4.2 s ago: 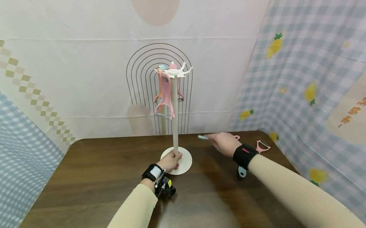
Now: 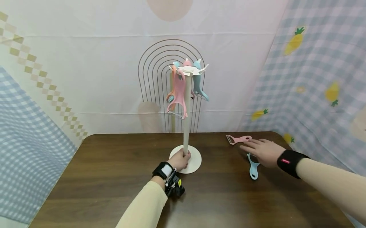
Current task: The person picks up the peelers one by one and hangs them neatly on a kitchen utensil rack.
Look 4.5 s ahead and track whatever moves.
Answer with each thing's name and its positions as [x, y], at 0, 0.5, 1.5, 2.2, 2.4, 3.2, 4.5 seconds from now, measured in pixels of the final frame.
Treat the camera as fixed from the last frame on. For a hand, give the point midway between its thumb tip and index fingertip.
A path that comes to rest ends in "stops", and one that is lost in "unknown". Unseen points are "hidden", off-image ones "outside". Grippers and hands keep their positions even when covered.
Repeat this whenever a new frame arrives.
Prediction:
light blue peeler: [253, 167] [253, 169] [243, 167] [228, 145] [227, 126] [218, 81] [203, 80]
right hand: [249, 151] [257, 166] [251, 163] [234, 145] [232, 131] [222, 87] [209, 86]

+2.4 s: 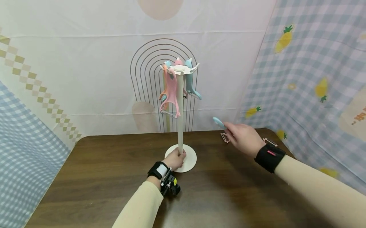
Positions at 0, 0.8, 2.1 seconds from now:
light blue peeler: [220, 124] [210, 79] [194, 78]
right hand: [225, 129] [213, 86] [201, 85]

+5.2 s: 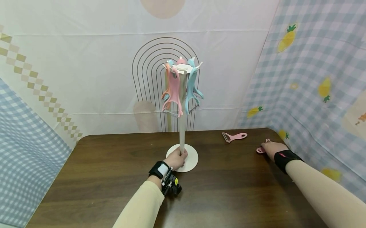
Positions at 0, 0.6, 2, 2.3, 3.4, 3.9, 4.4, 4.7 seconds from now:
pink peeler: [262, 149] [258, 149] [219, 107] [216, 85] [206, 70] [203, 73] [198, 87] [198, 87]
right hand: [266, 149] [264, 150] [221, 113] [216, 93] [206, 78] [204, 81] [206, 86] [213, 95]

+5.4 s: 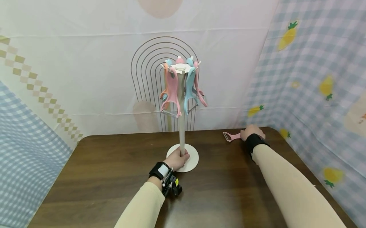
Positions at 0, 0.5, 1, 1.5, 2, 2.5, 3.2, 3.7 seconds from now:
pink peeler: [234, 136] [232, 139] [234, 135] [232, 136] [233, 140] [226, 116] [222, 94] [207, 94]
right hand: [245, 132] [238, 133] [236, 138] [236, 141] [235, 140] [229, 117] [224, 97] [211, 96]

